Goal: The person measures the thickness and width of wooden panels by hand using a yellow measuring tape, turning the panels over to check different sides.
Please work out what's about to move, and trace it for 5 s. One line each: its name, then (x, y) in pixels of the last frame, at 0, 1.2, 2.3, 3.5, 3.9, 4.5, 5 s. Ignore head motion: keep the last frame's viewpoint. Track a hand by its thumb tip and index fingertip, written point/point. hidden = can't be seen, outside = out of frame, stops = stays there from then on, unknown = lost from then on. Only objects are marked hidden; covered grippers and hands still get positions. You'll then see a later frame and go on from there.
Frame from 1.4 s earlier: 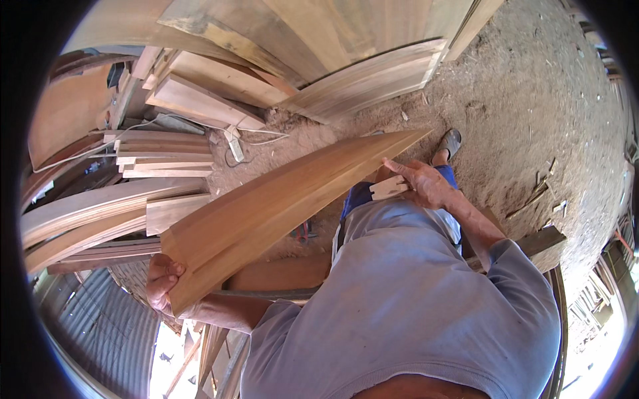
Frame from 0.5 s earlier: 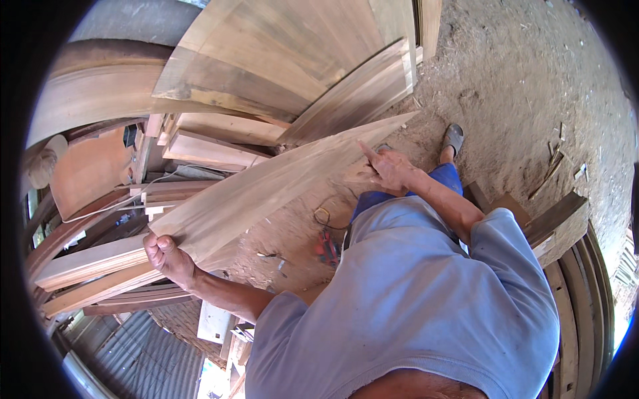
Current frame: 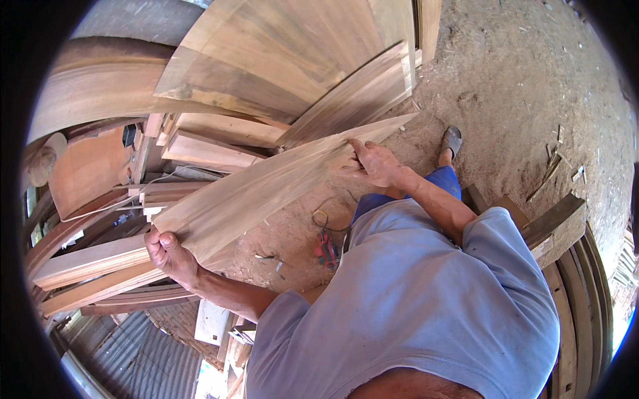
large thin wooden panel: (275, 188) (279, 179) (273, 192) (304, 105) (307, 110) (343, 84) (331, 66)
small wooden block: (351, 169) (390, 149) (309, 122) (468, 153) (444, 141) (458, 142) (456, 145)
left hand: (164, 236)/(166, 229) (172, 214)/(171, 208) (212, 188)/(195, 189) (253, 39)/(239, 31) (254, 36)/(248, 36) outside outside
right hand: (358, 173)/(351, 139) (397, 157)/(399, 143) (334, 137)/(322, 103) (468, 151)/(476, 135) (446, 141)/(451, 125) (457, 142)/(464, 127) (459, 146)/(466, 132)

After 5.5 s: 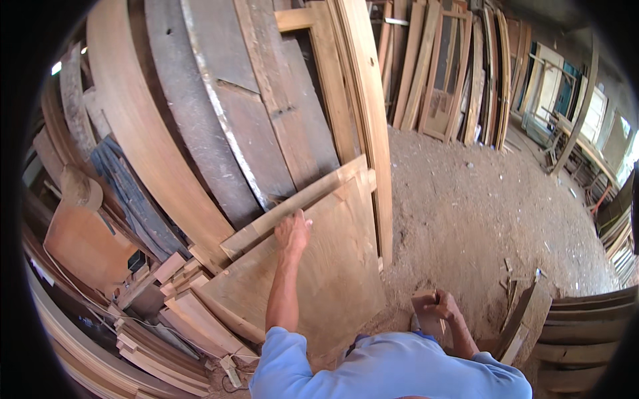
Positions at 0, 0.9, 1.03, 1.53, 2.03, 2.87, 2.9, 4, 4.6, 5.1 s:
large thin wooden panel: (315, 274) (299, 275) (299, 275) (299, 275) (299, 275) (299, 275) (299, 275) hidden hidden hidden
small wooden block: (427, 312) (377, 311) (369, 310) (351, 335) (335, 371) (225, 386) (218, 380) (175, 283) (177, 284) hidden
left hand: (311, 222)/(299, 217) (337, 354)/(328, 347) (337, 355)/(326, 347) (355, 340)/(342, 332) (336, 369)/(332, 360) outside outside outside outside outside
right hand: (426, 307)/(430, 299) (383, 316)/(381, 303) (370, 317)/(369, 304) (357, 330)/(346, 320) (334, 364)/(326, 357) (239, 366)/(241, 368) (232, 361)/(234, 362) (191, 299)/(188, 290) (221, 392)/(223, 388) (205, 372)/(207, 371)

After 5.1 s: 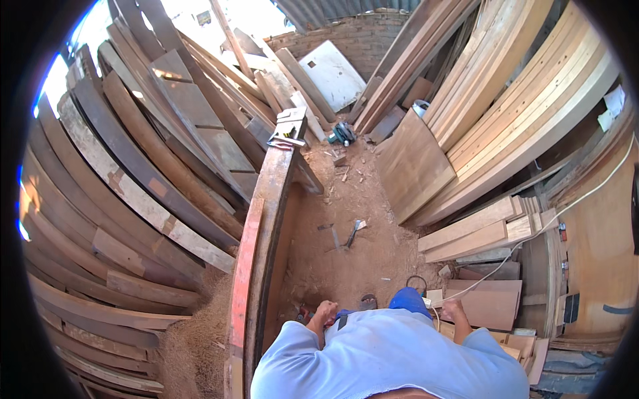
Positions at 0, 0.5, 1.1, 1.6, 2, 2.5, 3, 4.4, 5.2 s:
thick wooden panel: (412, 165) (412, 165) (412, 165) (412, 165) (410, 163) (407, 169) (396, 170) (398, 175) (391, 204)
left hand: (337, 303)/(335, 309) (347, 290)/(347, 294) (324, 268)/(323, 274) (314, 246)/(316, 251) (334, 256)/(334, 261) (355, 227)/(355, 231) (347, 239)/(348, 244) (399, 140)/(400, 148) (378, 142)/(380, 155)
right hand: (440, 303)/(440, 305) (431, 274)/(431, 277) (417, 250)/(419, 255) (428, 190)/(433, 189) (439, 169)/(449, 167) (433, 172)/(443, 173) (398, 163)/(406, 166) (418, 211)/(414, 213) (423, 255)/(422, 267)

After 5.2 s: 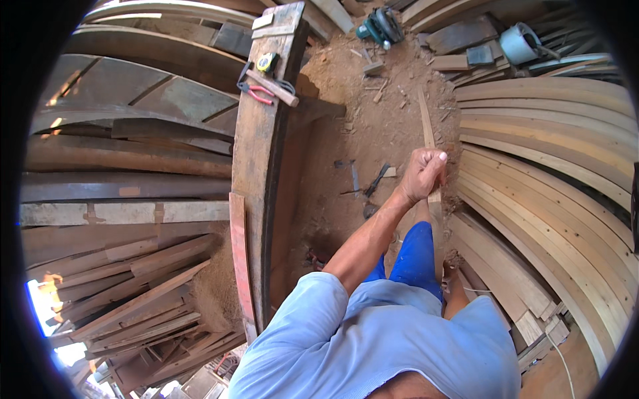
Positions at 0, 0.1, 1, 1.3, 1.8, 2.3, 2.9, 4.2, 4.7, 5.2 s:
thick wooden panel: (433, 195) (430, 198) (378, 269) (266, 255) (203, 224) (149, 303) (122, 286) (151, 281) (156, 263) (154, 266)
yellow and black measuring tape: (267, 62) (267, 62) (267, 62) (267, 62) (267, 62) (267, 62) (267, 62) (147, 131) (106, 332) (100, 287)
left hand: (444, 155)/(437, 180) (431, 150)/(428, 175) unknown
right hand: (447, 256)/(440, 265) (447, 254)/(440, 263) (456, 238)/(455, 242) (402, 209)/(406, 209) (323, 212)/(328, 217) (279, 218)/(287, 220) (295, 85)/(289, 67) (135, 111)/(136, 113) (134, 338)/(93, 320) (116, 287)/(100, 274)

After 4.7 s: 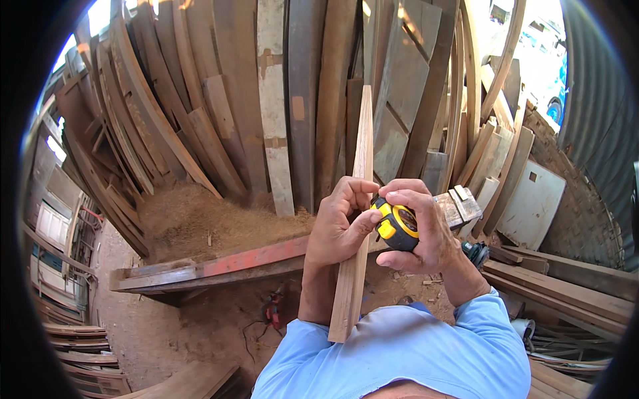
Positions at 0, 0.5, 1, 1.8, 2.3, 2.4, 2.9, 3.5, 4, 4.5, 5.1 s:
thick wooden panel: (356, 219) (353, 220) (362, 225) (361, 225) (361, 225) (361, 227) (360, 235) (362, 237) (360, 237) (361, 237) (349, 236)
yellow and black measuring tape: (396, 224) (433, 223) (416, 174) (423, 177) (422, 178) (423, 180) (427, 227) (430, 238) (429, 236) (429, 236) (418, 234)
left hand: (377, 208)/(372, 196) (359, 209)/(360, 198) (355, 225)/(374, 227) (347, 222)/(374, 222) (346, 223)/(375, 219) (346, 224)/(375, 217) (344, 229)/(375, 211) (352, 225)/(375, 212) (351, 224)/(374, 211) (352, 224)/(375, 212) (324, 236)/(351, 207)
right hand: (379, 254)/(391, 195) (434, 241)/(413, 201) (417, 185)/(406, 161) (423, 187)/(409, 159) (424, 188)/(409, 161) (427, 191)/(409, 162) (427, 244)/(411, 209) (432, 257)/(417, 219) (432, 254)/(418, 217) (429, 254)/(414, 215) (410, 224)/(411, 220)

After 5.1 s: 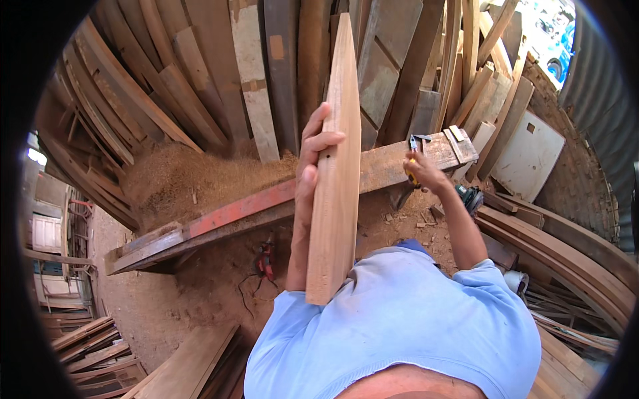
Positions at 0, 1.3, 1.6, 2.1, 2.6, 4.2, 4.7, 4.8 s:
thick wooden panel: (337, 175) (295, 149) (257, 158) (322, 185) (315, 190) (326, 144) (329, 129) (327, 133)
yellow and black measuring tape: (413, 175) (396, 166) stops
left hand: (307, 177)/(338, 140) (295, 204)/(284, 152) (275, 219)/(266, 164) (195, 240)/(212, 175) (200, 252)/(218, 211) (227, 329)/(209, 311) (238, 293)/(229, 266) (238, 293)/(232, 263)
right hand: (404, 163)/(405, 159) (378, 130)/(384, 123) (344, 64)/(340, 42) (338, 92)/(328, 96) (330, 95)/(318, 98) (392, 39)/(375, 48) outside/(407, 19) outside/(409, 14)

